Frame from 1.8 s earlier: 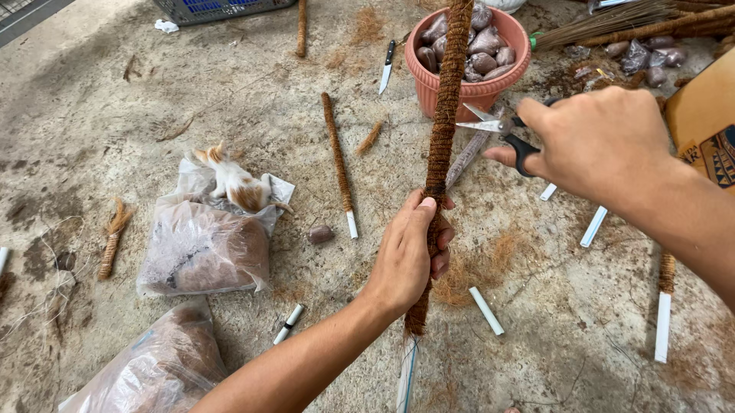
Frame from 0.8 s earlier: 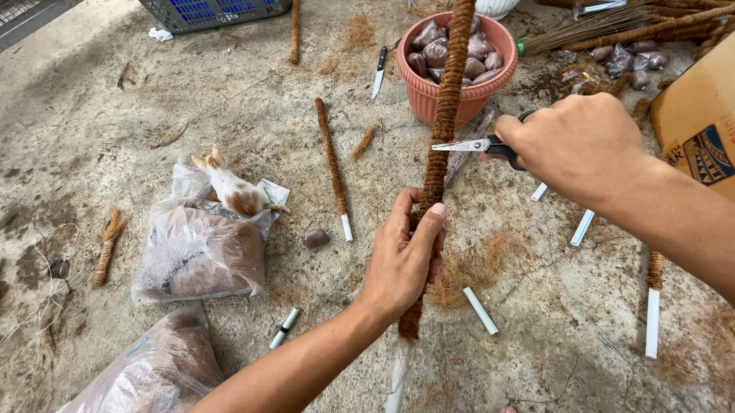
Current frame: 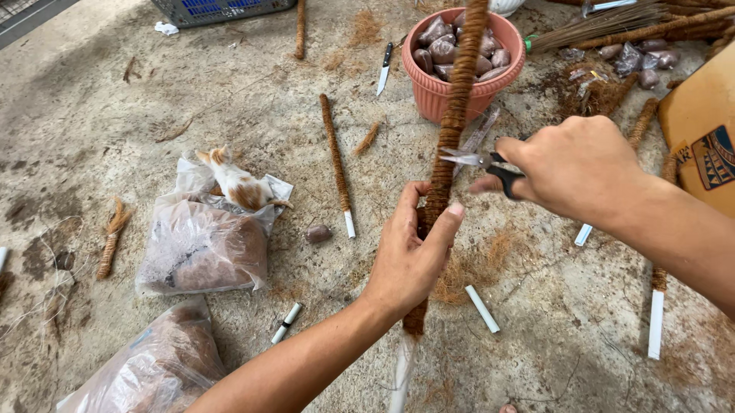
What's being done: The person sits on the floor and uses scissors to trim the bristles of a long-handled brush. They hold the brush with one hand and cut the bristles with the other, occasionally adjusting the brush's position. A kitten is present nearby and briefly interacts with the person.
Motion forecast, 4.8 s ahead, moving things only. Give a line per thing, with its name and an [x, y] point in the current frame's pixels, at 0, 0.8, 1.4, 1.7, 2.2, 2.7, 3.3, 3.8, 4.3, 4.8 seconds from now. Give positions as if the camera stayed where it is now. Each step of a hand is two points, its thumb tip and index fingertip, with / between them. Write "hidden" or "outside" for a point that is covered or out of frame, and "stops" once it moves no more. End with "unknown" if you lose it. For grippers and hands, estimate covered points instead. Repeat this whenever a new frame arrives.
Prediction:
brown fiber-wrapped pole with white pipe end: [443, 170] [441, 171] [440, 171] [434, 164] [432, 167] [430, 164] [437, 164] [427, 162] stops
black-handled scissors: [488, 164] [491, 182] [477, 180] [480, 182] [464, 202] [466, 201] [463, 202] [457, 205] [462, 217] [462, 212]
left hand: [458, 211]/[447, 202] [450, 222]/[427, 181] [447, 219]/[458, 200] [431, 218]/[442, 184] [397, 194]/[441, 203] [399, 191]/[437, 232] [406, 192]/[442, 240] [382, 185]/[434, 198] [372, 187]/[412, 189] [371, 183]/[410, 186]
right hand: [504, 187]/[520, 154] [495, 219]/[532, 183] [480, 198]/[498, 185] [471, 208]/[496, 191] [457, 230]/[492, 195] [488, 217]/[495, 195] [488, 226]/[495, 200] [470, 233]/[486, 199] [475, 242]/[483, 211] [485, 236]/[478, 201]

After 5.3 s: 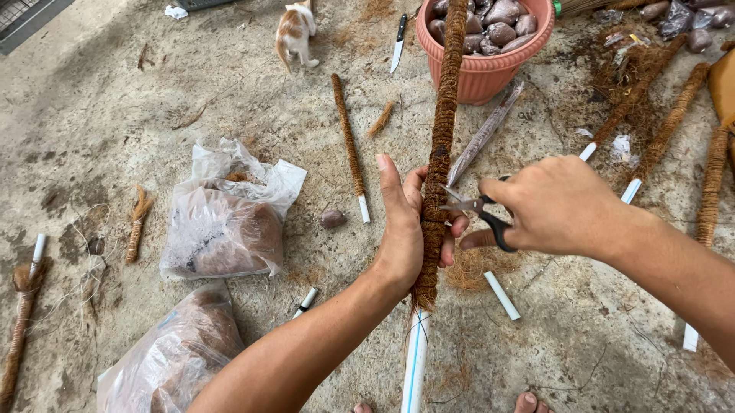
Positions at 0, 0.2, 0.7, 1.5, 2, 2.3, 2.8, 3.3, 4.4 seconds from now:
brown fiber-wrapped pole with white pipe end: [442, 138] [444, 138] [438, 135] [430, 124] [444, 128] [455, 128] [456, 133] [454, 133] [429, 146]
black-handled scissors: [479, 206] [473, 213] [487, 128] [462, 199] [473, 199] [484, 199] [474, 215] [476, 209] [423, 233]
left hand: [379, 165]/[433, 169] [385, 168]/[427, 169] [381, 155]/[451, 162] [437, 247]/[437, 251] [442, 243]/[443, 251] [448, 246]/[451, 249] [448, 247]/[440, 248] [437, 245]/[421, 240] [417, 257]/[407, 257]
right hand: [492, 233]/[511, 203] [498, 231]/[501, 205] [450, 153]/[445, 166] [444, 233]/[482, 212] [465, 223]/[507, 205] [483, 227]/[512, 211] [489, 248]/[503, 214] [493, 241]/[507, 214] [442, 239]/[448, 232]

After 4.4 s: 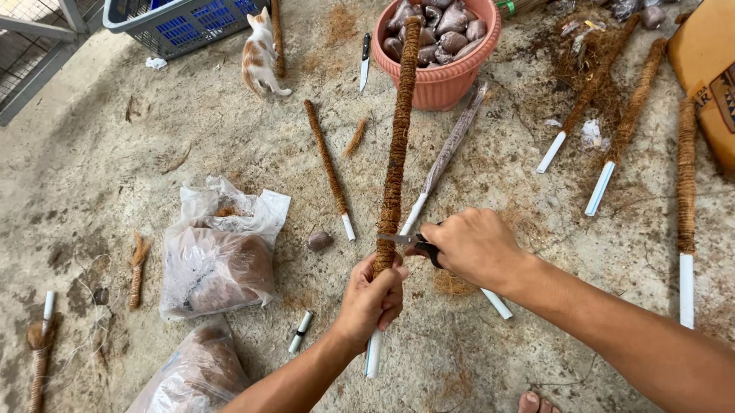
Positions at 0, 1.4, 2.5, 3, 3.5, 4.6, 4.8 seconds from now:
brown fiber-wrapped pole with white pipe end: [397, 161] [399, 175] [430, 194] [430, 204] [423, 209] [452, 217] [456, 214]
black-handled scissors: [416, 242] [416, 253] [456, 215] [442, 217] [440, 222] [465, 218] [465, 222]
left hand: [404, 271]/[396, 271] [362, 246]/[402, 274] [372, 256]/[410, 296] [397, 277]/[390, 270] [416, 291]/[427, 290] [414, 343]/[410, 364] [388, 340]/[389, 364]
right hand: [435, 245]/[441, 237] [441, 274]/[451, 254] [423, 228]/[416, 231] [410, 239]/[432, 252] [408, 247]/[433, 257] [433, 227]/[445, 242] [430, 229]/[449, 247]

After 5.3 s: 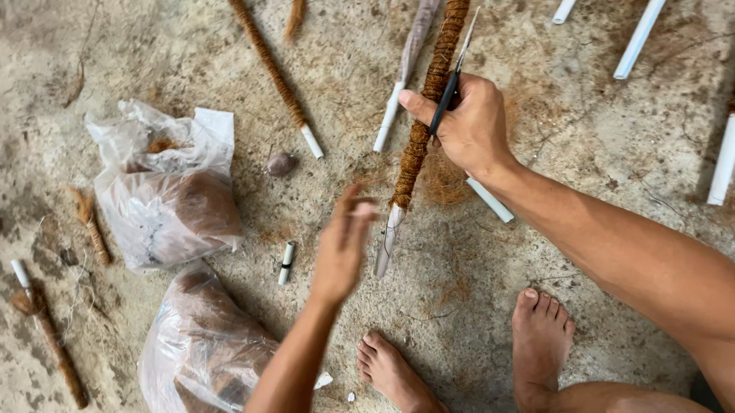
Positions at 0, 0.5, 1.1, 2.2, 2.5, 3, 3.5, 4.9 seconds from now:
brown fiber-wrapped pole with white pipe end: [438, 75] [398, 83] [390, 91] [368, 79] [381, 75] [373, 72] [356, 78] [366, 86]
black-handled scissors: [454, 78] [437, 171] [425, 165] [424, 136] [419, 136] [415, 127] [414, 144] [407, 157]
left hand: [361, 210]/[355, 187] [377, 198]/[408, 209] [375, 191]/[386, 207] [370, 189]/[390, 199] [379, 191]/[391, 197] [370, 190]/[391, 202] [350, 193]/[389, 206] [355, 192]/[385, 208]
right hand: [411, 100]/[437, 122] [431, 194]/[458, 163] [451, 164]/[466, 157] [422, 167]/[453, 125] [429, 159]/[455, 132] [429, 142]/[449, 123] [410, 173]/[445, 132] [430, 179]/[451, 144]

